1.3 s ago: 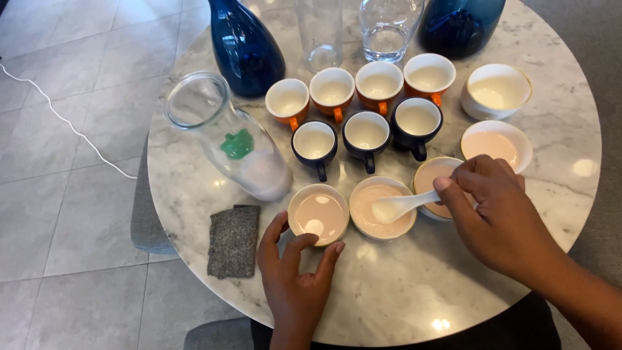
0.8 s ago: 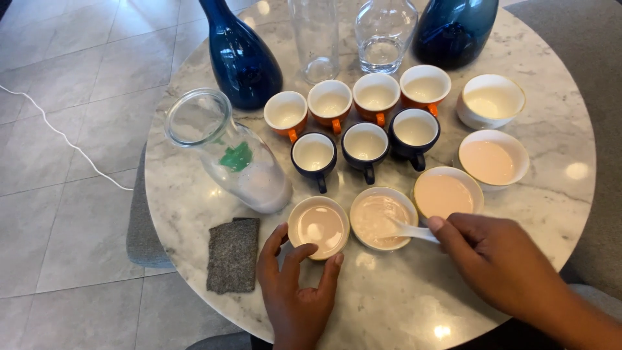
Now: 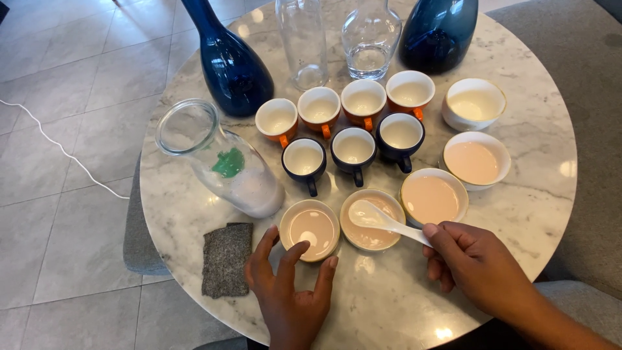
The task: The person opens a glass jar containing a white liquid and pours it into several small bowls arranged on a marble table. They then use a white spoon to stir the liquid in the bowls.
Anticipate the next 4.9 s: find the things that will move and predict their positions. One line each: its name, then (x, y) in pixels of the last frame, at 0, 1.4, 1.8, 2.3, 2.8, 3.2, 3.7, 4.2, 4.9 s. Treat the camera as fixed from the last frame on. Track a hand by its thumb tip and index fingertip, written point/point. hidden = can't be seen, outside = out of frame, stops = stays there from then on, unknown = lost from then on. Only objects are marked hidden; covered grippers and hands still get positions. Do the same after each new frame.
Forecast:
white soup spoon: (385, 223) (398, 228) (396, 226) (398, 225) (397, 227) (397, 231) (398, 225) (403, 218) (402, 221)
left hand: (332, 258)/(308, 246) (387, 291)/(359, 239) (388, 293)/(356, 234) (386, 298)/(350, 234) (381, 294)/(338, 231) (344, 259)/(291, 221) (336, 255)/(284, 220) stops
right hand: (427, 227)/(428, 262) (442, 231)/(453, 265) (440, 231)/(451, 265) (440, 230)/(451, 264) (441, 231)/(453, 266) (441, 234)/(454, 271) (444, 230)/(458, 267) (452, 223)/(462, 259) (450, 226)/(464, 260)

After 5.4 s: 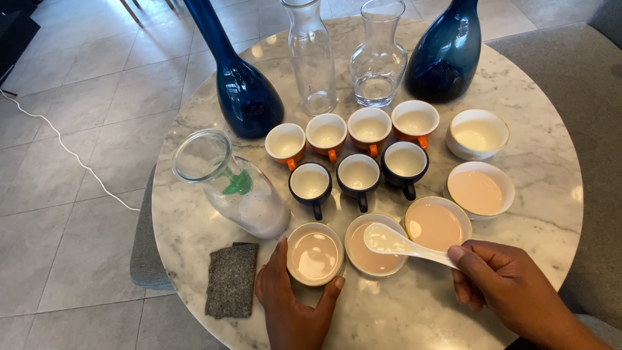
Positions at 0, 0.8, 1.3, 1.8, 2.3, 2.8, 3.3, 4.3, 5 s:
white soup spoon: (403, 246) (406, 236) (416, 203) (439, 161) (431, 152) (427, 148) (424, 145) (392, 241) (385, 249)
right hand: (450, 251)/(465, 288) (454, 239)/(465, 277) (468, 208)/(472, 243) (488, 165)/(489, 196) (474, 148)/(480, 186) (466, 155)/(486, 181) (471, 156)/(485, 178) (431, 256)/(450, 282) (420, 255)/(446, 287)

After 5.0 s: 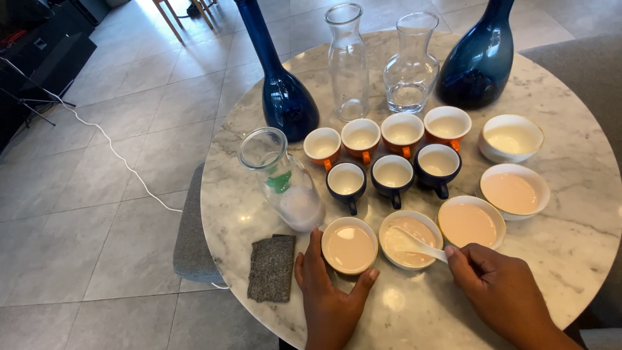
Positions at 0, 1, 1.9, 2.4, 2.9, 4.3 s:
white soup spoon: (416, 246) (417, 244) (428, 242) (432, 243) (439, 243) (464, 156)
left hand: (374, 270)/(316, 233) (374, 271)/(315, 232) (421, 314)/(398, 257) (421, 317)/(398, 255) (389, 281)/(334, 232) (331, 263)/(316, 244)
right hand: (452, 252)/(478, 284) (454, 246)/(457, 287) (470, 244)/(470, 280) (476, 244)/(474, 283) (486, 246)/(486, 282) (509, 153)/(504, 183)

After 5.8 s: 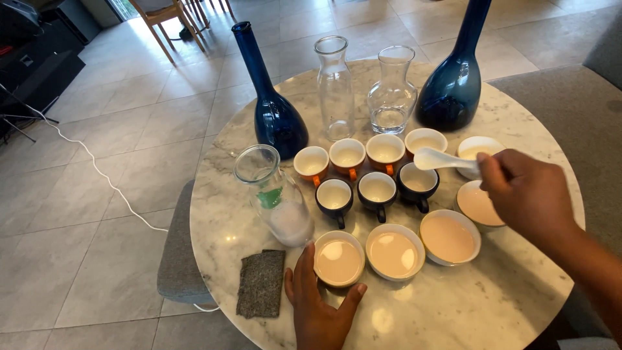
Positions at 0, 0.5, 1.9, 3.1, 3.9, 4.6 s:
white soup spoon: (445, 160) (424, 246) (403, 257) (423, 256) (461, 242) (453, 194)
left hand: (362, 286)/(310, 247) (362, 282)/(310, 245) (360, 282)/(310, 246) (411, 320)/(386, 265) (408, 325)/(378, 263) (332, 270)/(338, 253)
right hand: (484, 158)/(488, 187) (464, 239)/(469, 276) (431, 258)/(437, 290) (466, 262)/(465, 296) (510, 255)/(503, 285) (498, 200)/(491, 228)

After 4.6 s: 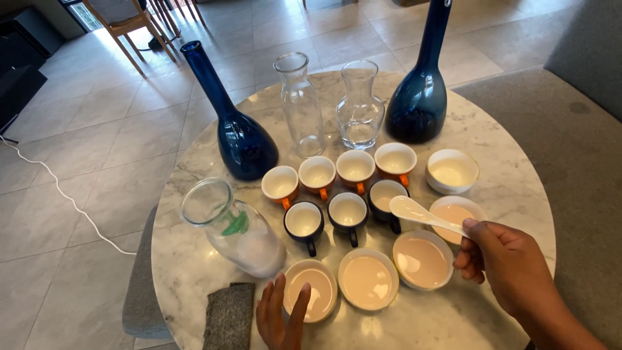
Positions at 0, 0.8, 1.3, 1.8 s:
white soup spoon: (424, 216) (407, 193) (403, 197) (402, 191)
left hand: (303, 306)/(309, 286) (318, 306)/(299, 278) (347, 328)/(295, 281) (333, 315)/(278, 281)
right hand: (468, 222)/(463, 252) (443, 195)/(443, 231) (434, 203)/(445, 229) (432, 204)/(452, 224)

